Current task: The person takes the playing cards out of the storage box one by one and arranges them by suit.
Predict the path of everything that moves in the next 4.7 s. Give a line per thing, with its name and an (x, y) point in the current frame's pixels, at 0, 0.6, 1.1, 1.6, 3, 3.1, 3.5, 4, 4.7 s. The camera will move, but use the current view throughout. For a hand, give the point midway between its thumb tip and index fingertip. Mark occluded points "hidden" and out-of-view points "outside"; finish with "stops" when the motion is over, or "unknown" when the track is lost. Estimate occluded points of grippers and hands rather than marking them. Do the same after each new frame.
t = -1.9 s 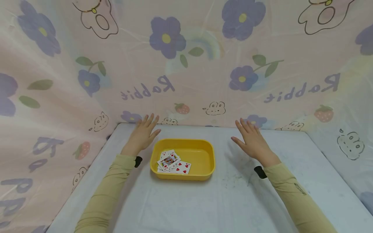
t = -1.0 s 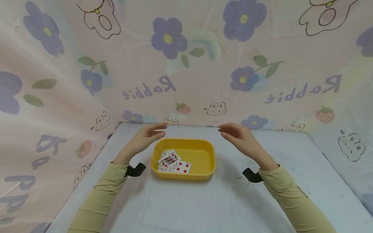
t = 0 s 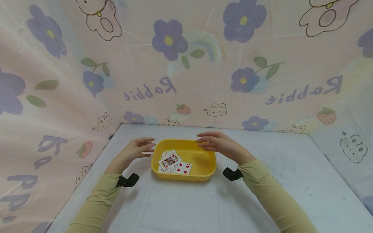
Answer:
diamond face card: (170, 161) (170, 161) (170, 161) (170, 161) (171, 159) (173, 156) (183, 149) (201, 139) (225, 133)
left hand: (154, 143) (156, 148) (156, 151) stops
right hand: (202, 138) (189, 145) (187, 147) (180, 149) (181, 155) (183, 153) (195, 148) (212, 144) (234, 140)

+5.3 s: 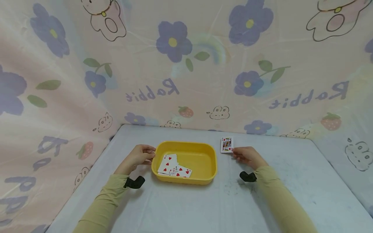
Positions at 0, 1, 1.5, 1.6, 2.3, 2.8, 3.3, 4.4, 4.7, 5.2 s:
three of hearts card: (168, 164) (168, 164) (168, 164) (168, 164) (168, 164) (166, 164) (166, 167) (176, 167) (184, 167) (208, 138)
right hand: (234, 151) (236, 147) (210, 135) (200, 139) (178, 151) (174, 153) (173, 156) (182, 159) (190, 157) (217, 137)

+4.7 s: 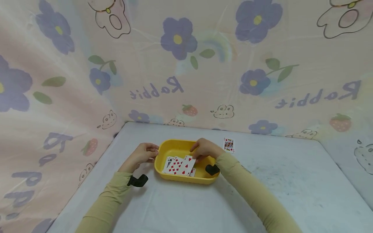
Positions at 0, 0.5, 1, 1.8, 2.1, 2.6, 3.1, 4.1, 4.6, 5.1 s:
three of hearts card: (187, 166) (212, 137) (245, 137) (247, 147) stops
right hand: (193, 156) (221, 137) (253, 143) (254, 154) (254, 155) (255, 155) (256, 155) (193, 146) (182, 153) (182, 157)

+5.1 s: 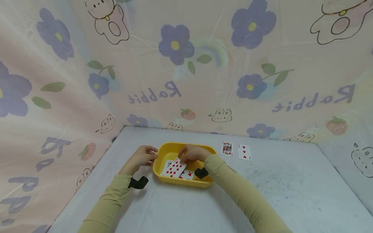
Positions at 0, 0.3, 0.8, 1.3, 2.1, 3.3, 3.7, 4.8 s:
ten of diamonds card: (176, 168) (179, 167) (187, 159) (199, 151) (234, 148) (232, 170) stops
right hand: (180, 161) (185, 160) (195, 156) (210, 150) (244, 154) (240, 178) (238, 176) (199, 152)

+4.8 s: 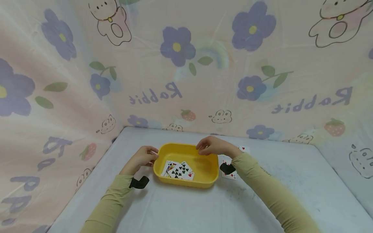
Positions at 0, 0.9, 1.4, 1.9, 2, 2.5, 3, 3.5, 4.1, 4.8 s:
black ten playing card: (184, 169) (181, 172) (182, 174) (184, 165) (187, 162) (213, 141) (254, 142) (263, 153) stops
right hand: (199, 153) (186, 171) (184, 172) (192, 164) (195, 161) (221, 144) (263, 145) (271, 156) (272, 159) (269, 149)

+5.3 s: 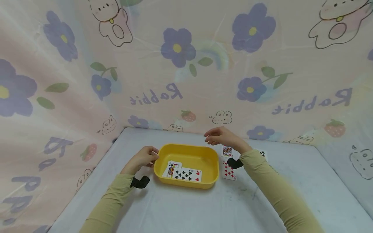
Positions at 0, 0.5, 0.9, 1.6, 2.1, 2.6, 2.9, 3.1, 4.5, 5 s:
eight of clubs card: (184, 175) (184, 175) (186, 176) (192, 161) (226, 151) (260, 164) (268, 171) (267, 174) (266, 175) hidden
right hand: (208, 139) (189, 163) (188, 170) (199, 160) (235, 153) (269, 168) (277, 178) (277, 180) (278, 163) (210, 137)

